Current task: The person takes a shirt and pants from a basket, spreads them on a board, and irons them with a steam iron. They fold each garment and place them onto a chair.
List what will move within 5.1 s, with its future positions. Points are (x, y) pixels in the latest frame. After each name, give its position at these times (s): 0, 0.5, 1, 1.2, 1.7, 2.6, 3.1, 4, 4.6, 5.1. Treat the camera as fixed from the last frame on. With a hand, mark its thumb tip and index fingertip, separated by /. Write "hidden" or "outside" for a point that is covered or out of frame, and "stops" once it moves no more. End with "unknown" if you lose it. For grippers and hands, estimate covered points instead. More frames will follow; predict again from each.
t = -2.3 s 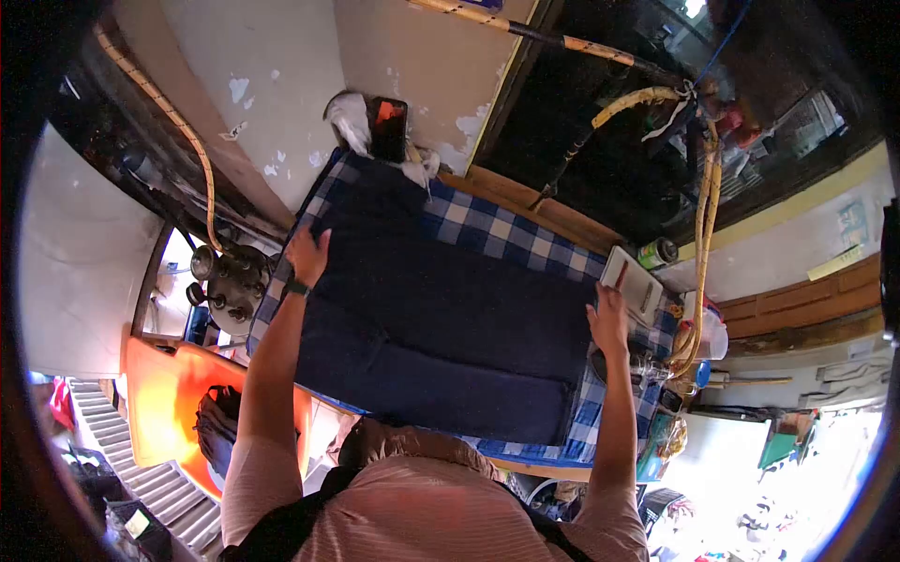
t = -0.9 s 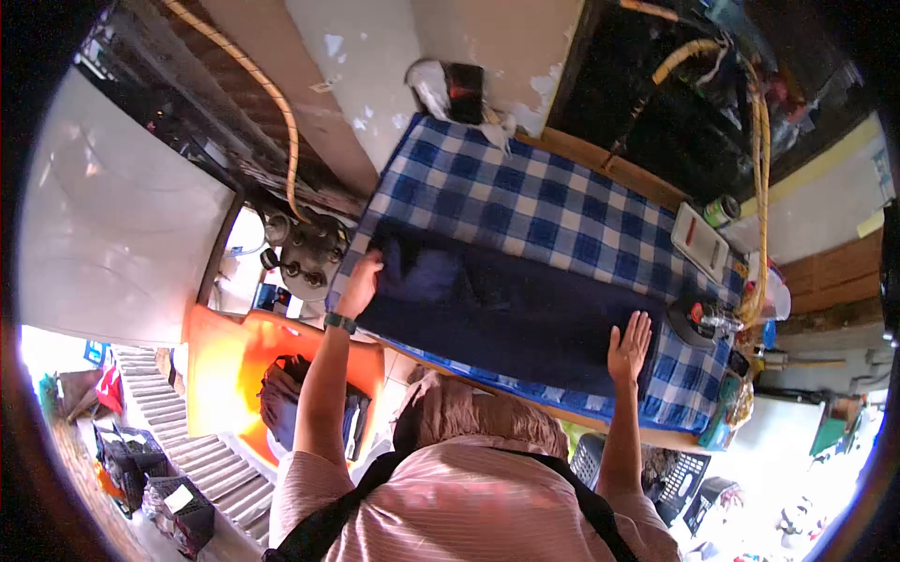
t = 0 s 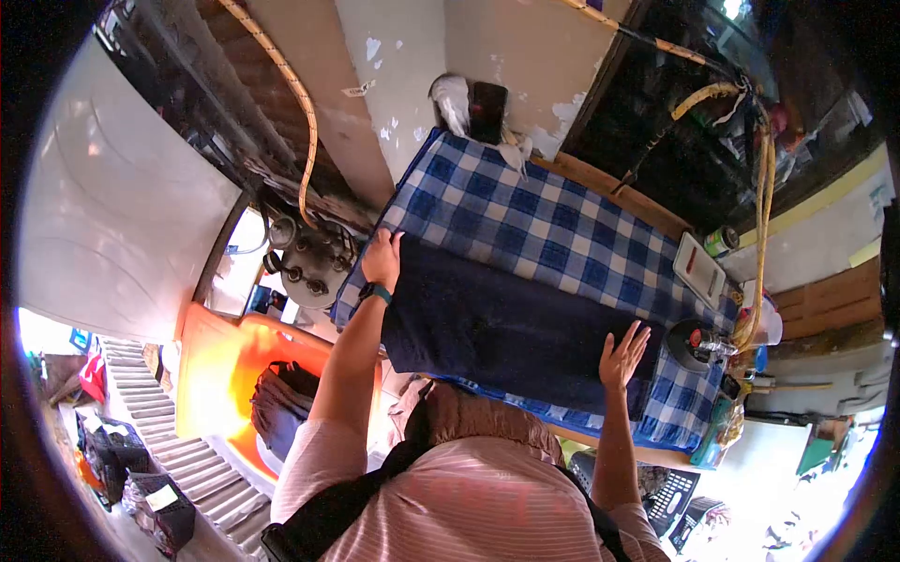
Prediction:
black steam iron: (697, 344) (697, 344) (697, 344) (697, 344) (697, 344) (695, 346) (641, 322) (539, 326) (689, 359) (689, 359)
left hand: (402, 227)/(386, 233) (388, 320)/(378, 331) (386, 314)/(381, 313) (414, 275)/(421, 281) (402, 276)/(387, 291) (377, 300)/(366, 299) (336, 352)/(323, 349) (316, 320)/(305, 315) (431, 284)/(405, 264) (535, 351)/(528, 308)
right hand: (612, 331)/(635, 316) (490, 365)/(481, 356) (459, 373)/(456, 360) (452, 338)/(451, 328) (475, 290)/(479, 275) (708, 350)/(709, 327) (653, 306)/(660, 314) (545, 306)/(556, 305) (682, 347)/(701, 351) (637, 338)/(643, 330)

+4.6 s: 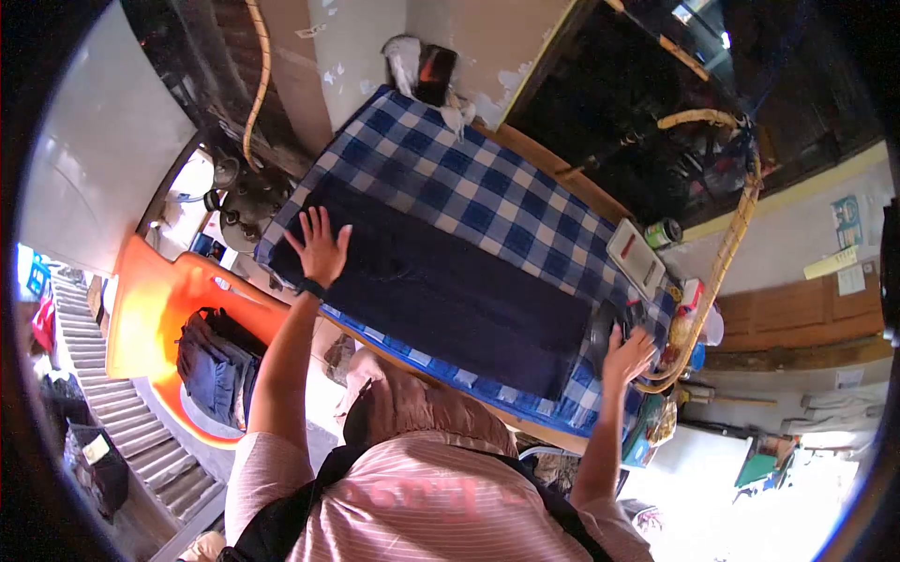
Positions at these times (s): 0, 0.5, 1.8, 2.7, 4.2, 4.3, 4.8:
navy T-shirt with white logo: (439, 288) (420, 282) (460, 314) (454, 307) (454, 307) (462, 300) (483, 296)
black steam iron: (613, 337) (612, 336) (622, 340) (504, 313) (607, 335) stops
left hand: (348, 226)/(326, 204) (441, 302)/(439, 258) (419, 242)/(412, 242) (381, 313)/(367, 310) (383, 318)/(371, 292) (399, 315)/(391, 290) (443, 189)/(490, 180)
right hand: (608, 326)/(630, 335) (555, 306)/(564, 301) (612, 350)/(644, 324) (519, 311)/(526, 295) (555, 325)/(575, 320) (532, 324)/(543, 327) (526, 427)/(533, 414)

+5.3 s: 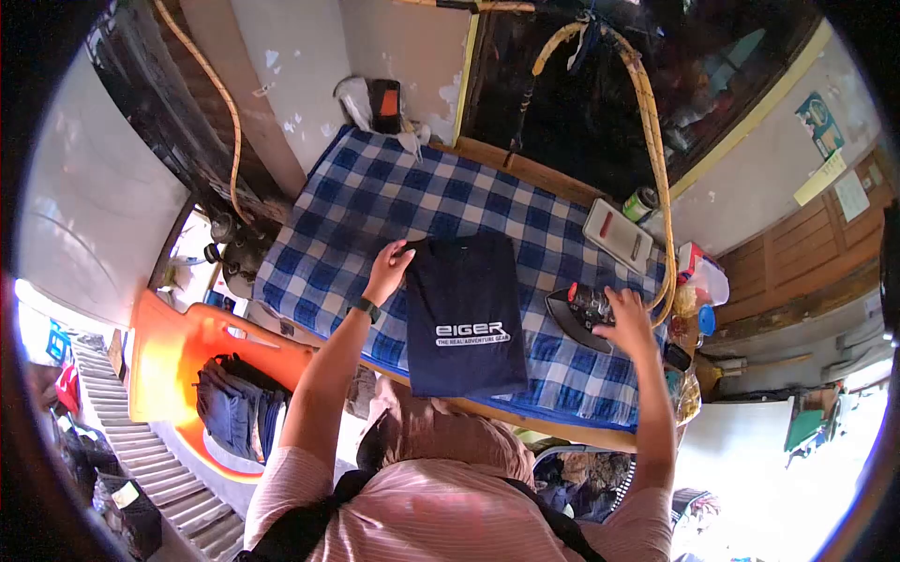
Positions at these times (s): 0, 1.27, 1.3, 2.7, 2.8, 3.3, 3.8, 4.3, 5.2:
navy T-shirt with white logo: (464, 313) (462, 313) (462, 313) (462, 313) (462, 313) (462, 313) (462, 313) (463, 313) (245, 407)
black steam iron: (584, 315) (505, 274) (504, 270) (431, 267) (431, 266) (432, 320) (438, 372) (567, 297) (591, 308)
left hand: (408, 245)/(404, 240) (434, 213)/(423, 220) (432, 217)/(422, 224) (395, 295)/(386, 310) (407, 336)/(396, 347) (421, 385)/(404, 388) (415, 401)/(402, 384) (419, 379)/(416, 383) (204, 444)/(213, 415)
right hand: (597, 326)/(609, 287) (512, 256)/(521, 267) (509, 252)/(519, 263) (416, 248)/(431, 246) (413, 248)/(429, 250) (416, 305)/(424, 286) (430, 379)/(435, 355) (564, 284)/(586, 276) (199, 362)/(197, 348)

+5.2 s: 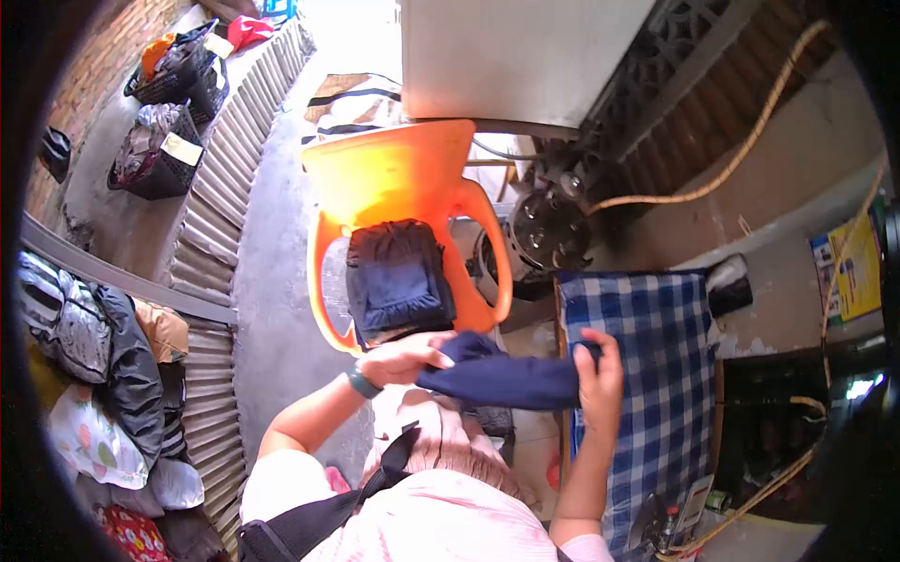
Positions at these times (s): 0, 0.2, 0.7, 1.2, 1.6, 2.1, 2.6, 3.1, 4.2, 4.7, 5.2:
navy T-shirt with white logo: (506, 375) (420, 261) (413, 272) stops
grey trousers: hidden hidden hidden outside outside outside outside outside (643, 433) (644, 436) (644, 427)
left hand: (446, 363)/(469, 341) (367, 289)/(373, 247) (352, 320)/(357, 321) (451, 369)/(441, 370) (530, 492)/(528, 488) (505, 511)/(510, 502) outside outside (623, 358)/(610, 353) (621, 366)/(606, 343) (678, 348)/(679, 356)
right hand: (581, 347)/(587, 331) (478, 257)/(478, 254) (476, 365)/(477, 364) (513, 510)/(515, 509) outside outside outside outside outside (654, 540)/(654, 544) (586, 547)/(594, 549)

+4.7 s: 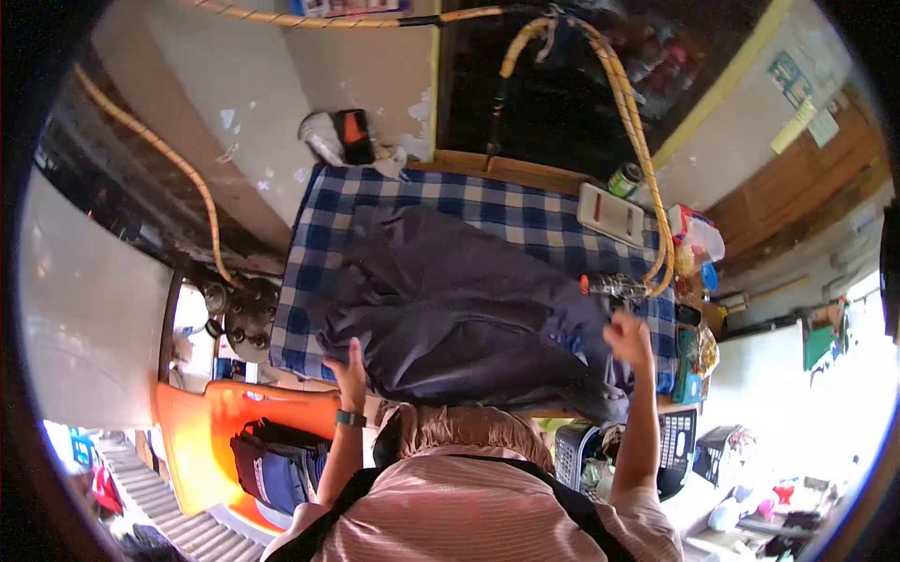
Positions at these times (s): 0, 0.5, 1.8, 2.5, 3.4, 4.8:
grey trousers: (457, 312) (445, 311) (461, 325) (426, 328) (429, 325) (458, 320)
left hand: (353, 336)/(334, 337) (332, 282)/(351, 272) (321, 336)/(318, 334) (291, 344)/(270, 345) (277, 297)/(270, 298) (274, 316)/(262, 311)
right hand: (613, 322)/(621, 321) (588, 392)/(599, 377) (650, 338)/(656, 347) (659, 361)/(665, 363) (676, 368)/(674, 364) (652, 354)/(669, 344)

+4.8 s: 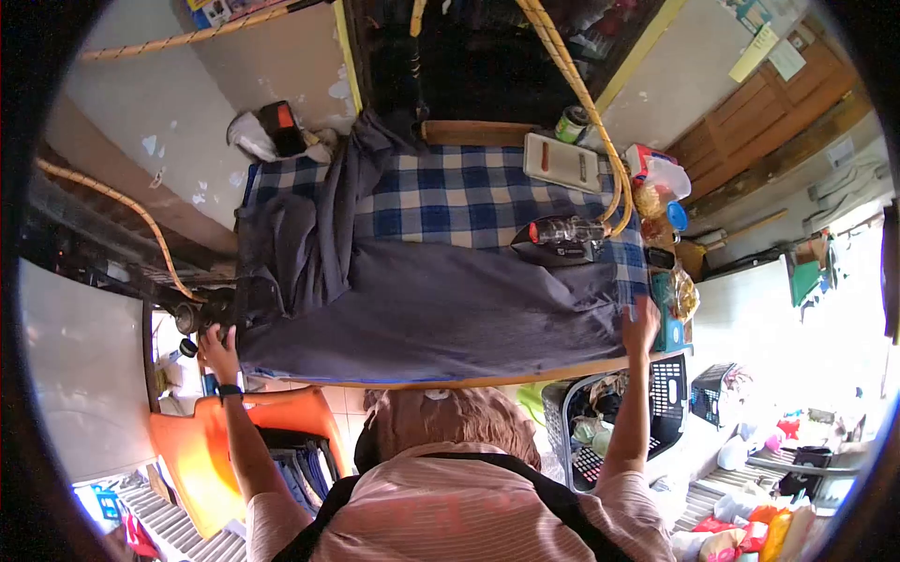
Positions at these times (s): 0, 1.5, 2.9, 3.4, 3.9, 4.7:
grey trousers: (408, 295) (430, 302) (377, 288) (427, 297) (397, 298) (412, 304)
left hand: (233, 324)/(222, 322) (446, 305)/(446, 284) (313, 302)/(302, 293) (255, 241)/(238, 249) (248, 236)/(243, 244) (224, 305)/(218, 309)
right hand: (624, 304)/(641, 291) (621, 295)/(633, 277) (707, 201)/(702, 188) (610, 303)/(618, 319) (594, 248)/(600, 250) (623, 306)/(624, 311)

